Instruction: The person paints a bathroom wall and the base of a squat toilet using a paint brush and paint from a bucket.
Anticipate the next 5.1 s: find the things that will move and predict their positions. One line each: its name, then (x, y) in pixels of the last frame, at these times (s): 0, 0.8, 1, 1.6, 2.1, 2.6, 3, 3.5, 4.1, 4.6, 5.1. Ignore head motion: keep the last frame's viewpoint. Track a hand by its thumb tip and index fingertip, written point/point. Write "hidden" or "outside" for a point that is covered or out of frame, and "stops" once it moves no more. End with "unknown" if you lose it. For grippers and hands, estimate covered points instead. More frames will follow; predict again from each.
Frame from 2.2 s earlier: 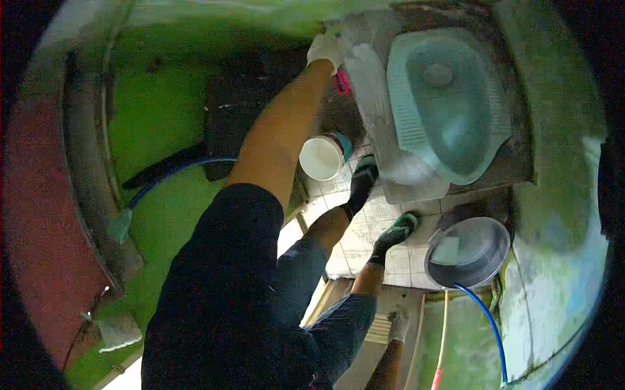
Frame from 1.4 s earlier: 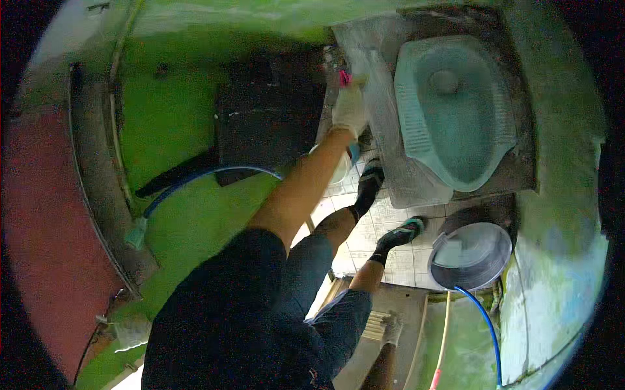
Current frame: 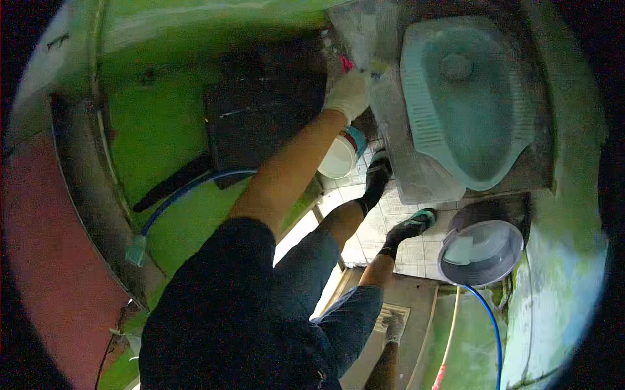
paint brush with purple handle: (369, 73) (344, 26) (349, 34) (364, 59) (383, 125) (401, 188) (393, 172) (383, 151) (369, 120) (356, 92) hidden
left hand: (356, 78)/(360, 65) (346, 43)/(344, 34) (368, 16)/(363, 1) (358, 79)/(360, 61) (379, 148)/(376, 134) (398, 208)/(400, 195) (353, 65)/(349, 54) (380, 169)/(376, 155) (330, 36)/(326, 28) (354, 102)/(348, 82) (352, 38)/(347, 28)
right hand: (392, 311)/(390, 307) (390, 310)/(387, 306) (391, 310)/(388, 308) (392, 313)/(388, 309) (391, 315)/(389, 311) (395, 324)/(393, 322) (387, 319)/(386, 316) (393, 317)/(390, 314) stops

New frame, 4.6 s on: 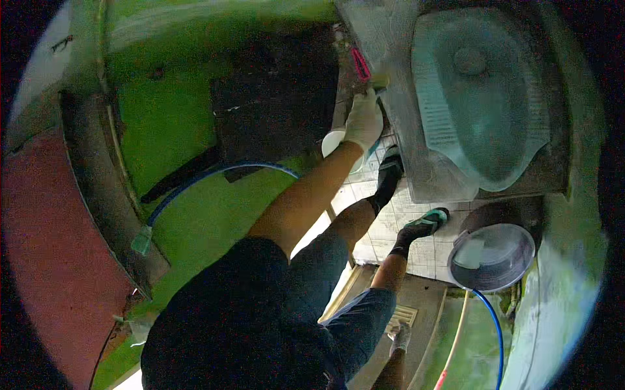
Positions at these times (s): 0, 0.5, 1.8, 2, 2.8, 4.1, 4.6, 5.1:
paint brush with purple handle: (375, 90) hidden (424, 182) (419, 168) (428, 192) (425, 185) (412, 188) (427, 200)
left hand: (373, 100)/(368, 80) (373, 37)/(368, 27) (416, 204)/(416, 191) (411, 195)/(415, 183) (414, 214)/(417, 200) (424, 205)/(427, 194) (395, 202)/(407, 185) (412, 210)/(423, 192)
right hand: (403, 321)/(398, 318) (400, 321)/(396, 319) (400, 336)/(399, 333) (397, 330)/(395, 327) (397, 323)/(393, 319) (401, 320)/(397, 316) (391, 328)/(389, 324) (394, 325)/(390, 321)

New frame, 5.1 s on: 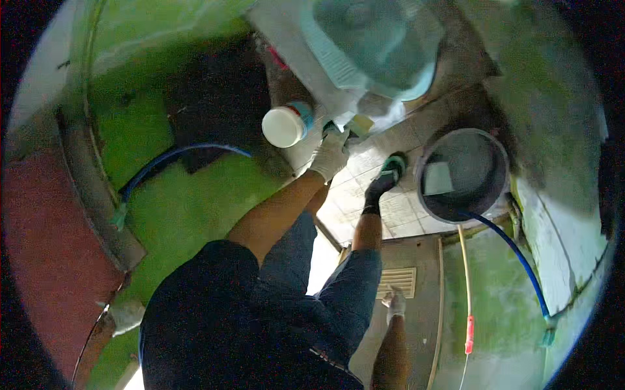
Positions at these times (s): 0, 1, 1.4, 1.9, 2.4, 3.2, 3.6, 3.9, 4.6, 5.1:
paint brush with purple handle: (353, 131) (451, 67) (423, 82) (425, 98) (412, 108) (378, 131) (352, 186) (372, 228) (375, 169) (375, 136)
left hand: (342, 145)/(346, 126) (448, 98)/(448, 86) (415, 104)/(419, 91) (413, 118)/(418, 101) (396, 131)/(402, 113) (368, 150)/(369, 136) (373, 222)/(377, 214) (377, 246)/(381, 244) (365, 234)/(382, 225) (375, 150)/(383, 142)
right hand: (394, 286)/(390, 284) (362, 304)/(360, 302) (369, 291)/(364, 290) (374, 294)/(368, 292) (372, 291)/(367, 292) (394, 254)/(398, 246) (388, 254)/(386, 243) (375, 252)/(382, 241) (377, 252)/(366, 260) (368, 210)/(369, 212)

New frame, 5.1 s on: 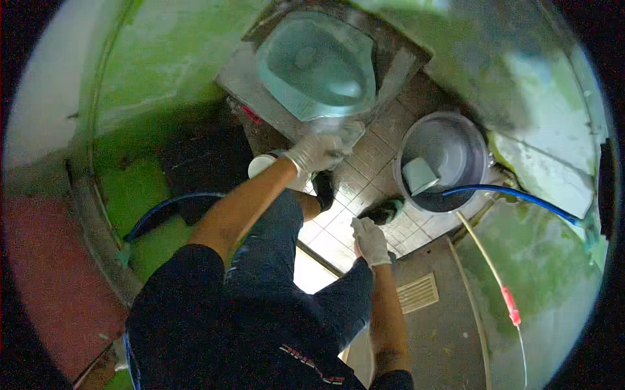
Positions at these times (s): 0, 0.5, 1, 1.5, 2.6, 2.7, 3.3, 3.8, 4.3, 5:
paint brush with purple handle: (340, 148) (381, 110) (406, 41) (374, 18) (402, 65) (416, 58) (385, 94) (401, 71) (409, 61) (390, 88)
left hand: (343, 161)/(349, 152) (386, 115)/(391, 104) (411, 40)/(403, 37) (380, 17)/(368, 15) (402, 69)/(410, 66) (413, 61)/(422, 59) (380, 95)/(393, 96) (393, 73)/(409, 69) (402, 63)/(409, 57) (381, 88)/(393, 87)
right hand: (355, 223)/(358, 227) (347, 213)/(352, 214) (362, 201)/(369, 202) stops

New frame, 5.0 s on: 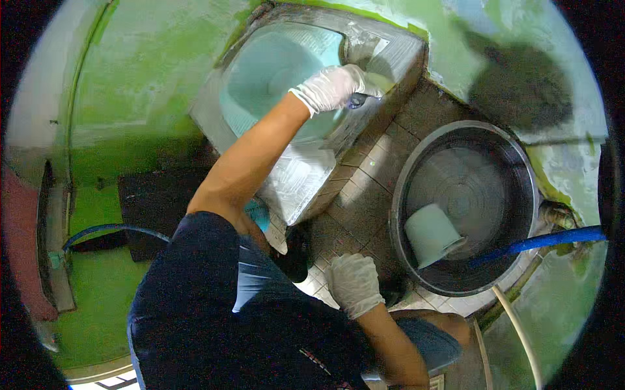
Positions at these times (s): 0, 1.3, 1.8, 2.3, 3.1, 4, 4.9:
paint brush with purple handle: (367, 91) (378, 92) (347, 131) (334, 145) (311, 160) (350, 16) (357, 36)
left hand: (353, 92)/(371, 89) (354, 91)/(369, 84) (341, 137)/(362, 134) (330, 158)/(349, 147) (312, 171)/(326, 157) (362, 26)/(356, 20) (363, 45)/(355, 36)

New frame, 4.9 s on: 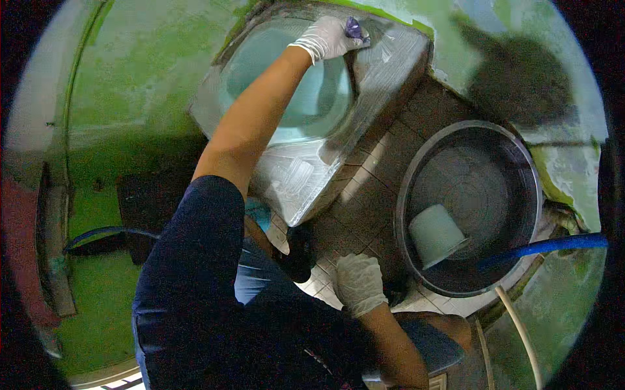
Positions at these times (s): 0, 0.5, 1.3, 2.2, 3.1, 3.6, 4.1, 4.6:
paint brush with purple handle: (356, 34) (349, 40) (363, 58) (381, 47) (398, 84) (204, 301) (156, 296) (251, 241)
left hand: (362, 43)/(355, 34) (359, 56)/(351, 48) (364, 66)/(364, 58) (384, 50)/(380, 42) (394, 82)/(393, 72) (203, 307)/(215, 289) (144, 295)/(154, 288) (250, 247)/(264, 241)
right hand: (341, 271)/(345, 270) (335, 270)/(345, 269) (337, 270)/(347, 268) (340, 268)/(348, 268) (364, 289)/(365, 278) (414, 381)/(419, 372) (442, 385)/(439, 377) outside

